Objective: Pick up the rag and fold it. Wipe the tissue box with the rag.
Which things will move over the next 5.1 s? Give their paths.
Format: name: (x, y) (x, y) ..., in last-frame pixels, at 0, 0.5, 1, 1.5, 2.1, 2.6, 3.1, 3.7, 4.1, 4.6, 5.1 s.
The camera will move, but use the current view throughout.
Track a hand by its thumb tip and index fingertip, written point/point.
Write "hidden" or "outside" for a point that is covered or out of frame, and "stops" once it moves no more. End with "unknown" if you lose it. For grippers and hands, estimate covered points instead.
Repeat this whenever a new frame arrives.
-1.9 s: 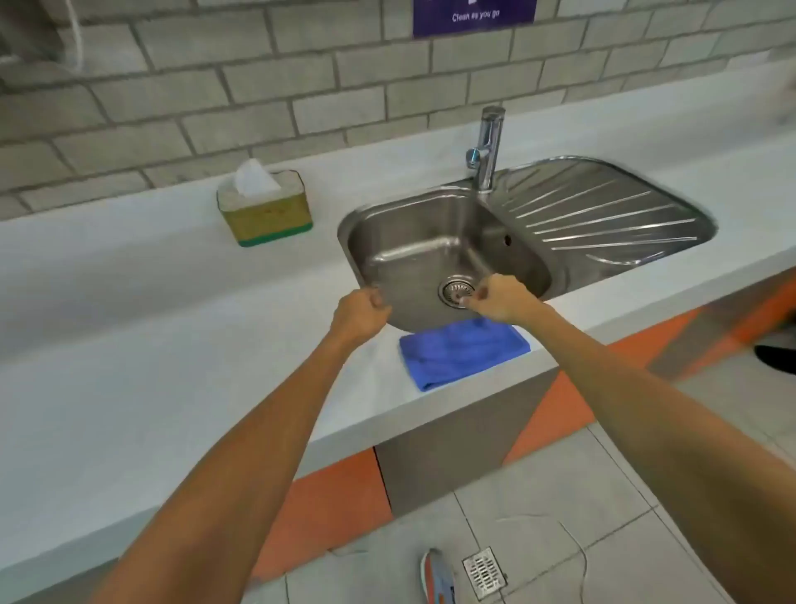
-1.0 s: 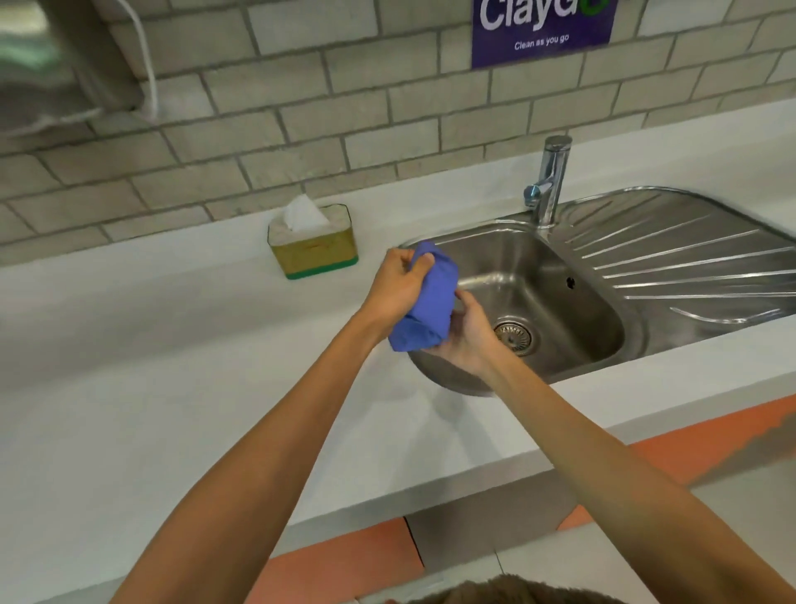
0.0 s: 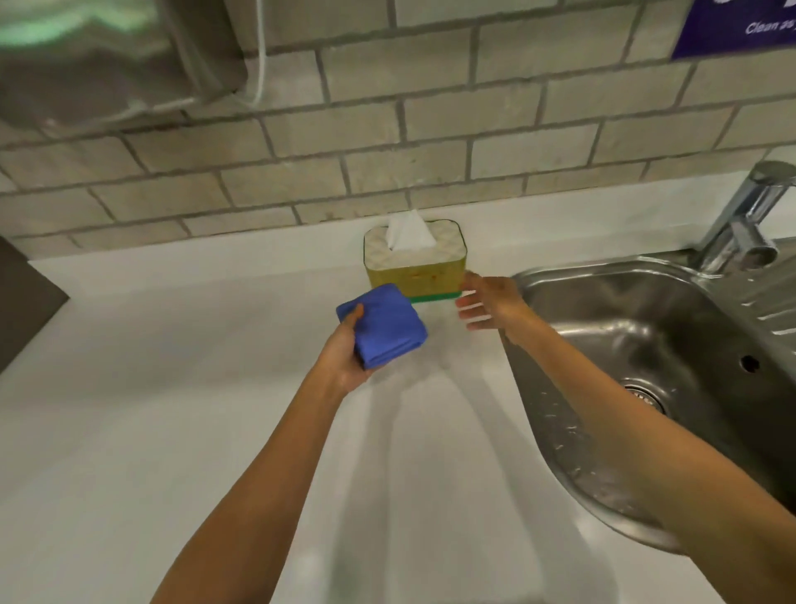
blue rag: (384, 325) (350, 259) (356, 277) (335, 315) (347, 315) (371, 318) (375, 322) (383, 333) (387, 324) (396, 343) (379, 337)
yellow and green tissue box: (415, 262) (415, 259) (422, 285) (416, 344) (419, 338) (421, 338) (416, 338) (410, 339) (407, 338) stops
left hand: (364, 310)/(384, 317) (354, 257)/(350, 259) (369, 274)/(363, 275) (344, 303)/(341, 317) (358, 327)/(348, 309) (398, 327)/(372, 309) (404, 333)/(393, 305) (407, 350)/(400, 313) (417, 337)/(407, 305) (421, 360)/(415, 322) (400, 354)/(392, 320)
right hand: (462, 270)/(456, 288) (457, 251)/(461, 253) (463, 278)/(471, 281) (463, 308)/(473, 312) (456, 297)/(443, 312) (449, 303)/(440, 320) (446, 306)/(447, 321) (454, 304)/(446, 320) (448, 304)/(444, 323) stops

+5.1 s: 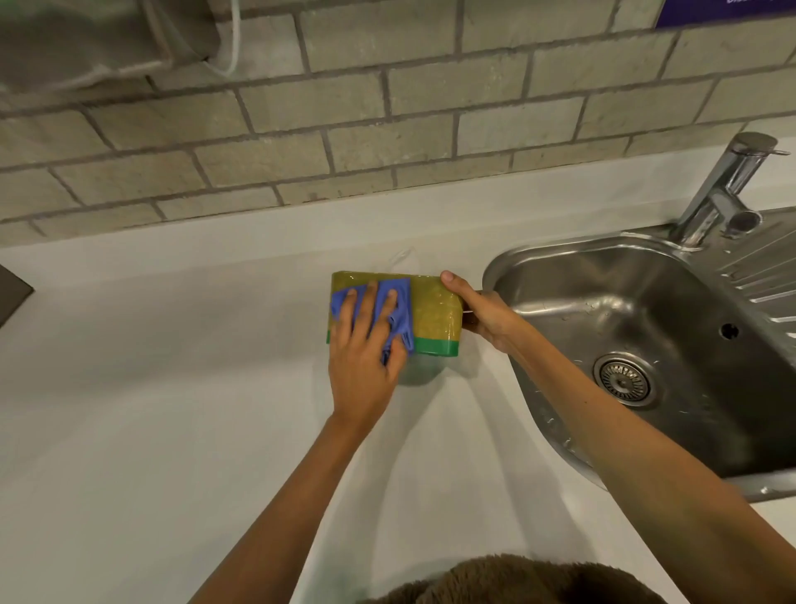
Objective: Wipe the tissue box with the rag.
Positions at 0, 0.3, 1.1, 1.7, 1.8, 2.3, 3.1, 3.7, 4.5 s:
blue rag: (373, 314) (401, 326) (406, 309) (362, 307) (354, 320) (344, 336) (321, 322) (326, 327) (353, 295)
yellow and green tissue box: (397, 313) (397, 313) (394, 309) (401, 296) (399, 302) (396, 307) (401, 322) (411, 331) (420, 322)
left hand: (395, 331)/(385, 297) (421, 348)/(416, 308) (437, 325)/(423, 287) (399, 292)/(359, 288) (384, 308)/(357, 307) (378, 318)/(348, 329) (334, 306)/(329, 302) (338, 295)/(337, 303) (394, 299)/(370, 269)
right hand: (439, 274)/(436, 299) (440, 273)/(434, 301) (436, 276)/(434, 304) (426, 291)/(453, 271) (419, 310)/(453, 281) (400, 364)/(439, 316) (463, 303)/(471, 278) (463, 295)/(466, 304) (459, 275)/(435, 300)

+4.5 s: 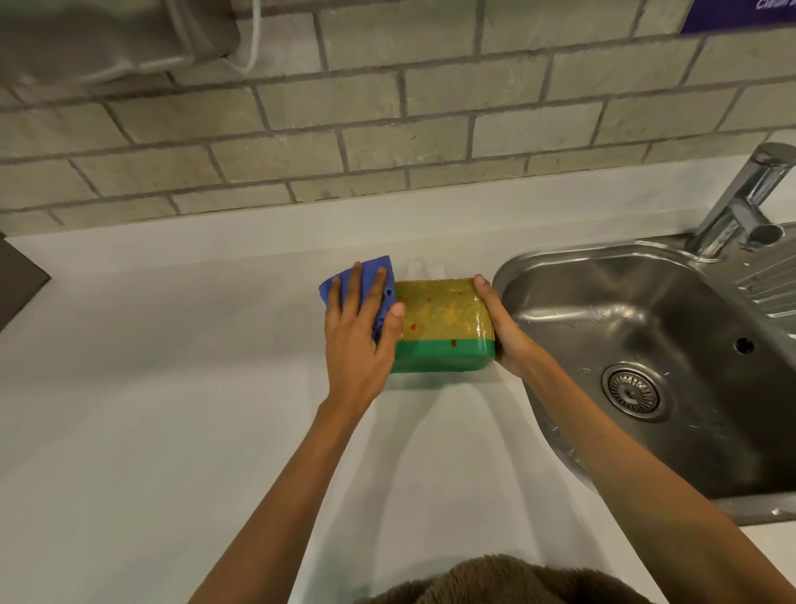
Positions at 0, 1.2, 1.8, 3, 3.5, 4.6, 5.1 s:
blue rag: (362, 295) (381, 309) (389, 317) (421, 316) (427, 307) (408, 323) (371, 333)
yellow and green tissue box: (428, 325) (424, 316) (423, 315) (418, 310) (412, 304) (425, 290) (410, 296)
left hand: (403, 301)/(380, 270) (405, 311)/(393, 283) (415, 322)/(399, 292) (443, 327)/(430, 295) (454, 316)/(440, 283) (415, 319)/(388, 297) (383, 309)/(357, 315)
right hand: (469, 279)/(444, 302) (473, 280)/(456, 299) (472, 279)/(454, 302) (470, 277)/(453, 301) (476, 272)/(444, 296) (427, 288)/(476, 271) (432, 330)/(444, 313)

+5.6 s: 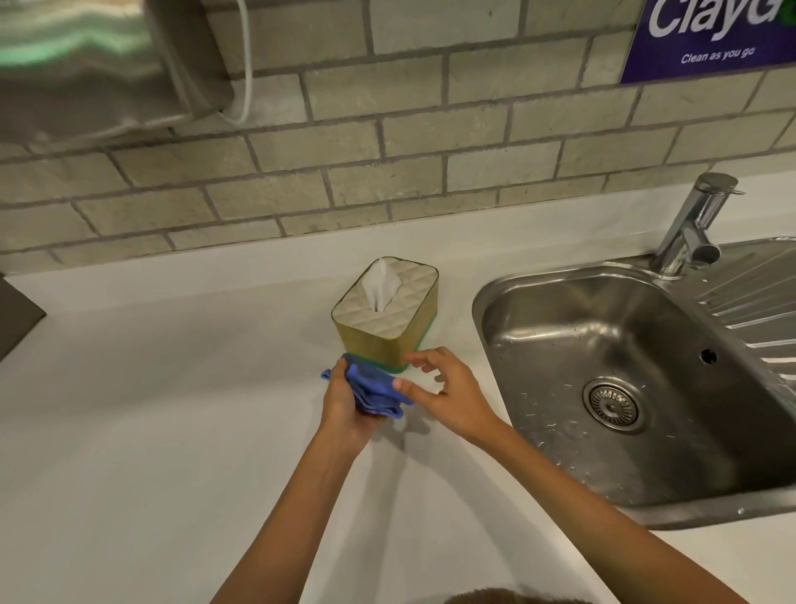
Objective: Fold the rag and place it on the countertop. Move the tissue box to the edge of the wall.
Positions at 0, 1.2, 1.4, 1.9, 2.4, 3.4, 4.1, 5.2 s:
blue rag: (372, 387) (627, 525) (648, 548) (667, 550) (645, 556) (645, 556) hidden hidden
yellow and green tissue box: (387, 313) (387, 313) (387, 313) (387, 313) (387, 313) (389, 314) (395, 281) (393, 264)
left hand: (347, 358)/(370, 362) (586, 526)/(568, 516) (599, 558)/(585, 564) (589, 530)/(590, 533) (573, 496)/(545, 483) (372, 343)/(377, 341) (347, 270)/(357, 274) (345, 241)/(338, 254)
right hand: (394, 378)/(399, 357) (712, 502)/(710, 512) (740, 533)/(738, 536) (748, 525)/(771, 553) (749, 490)/(751, 486) (466, 299)/(471, 298) (427, 280)/(445, 262) (422, 263)/(452, 247)

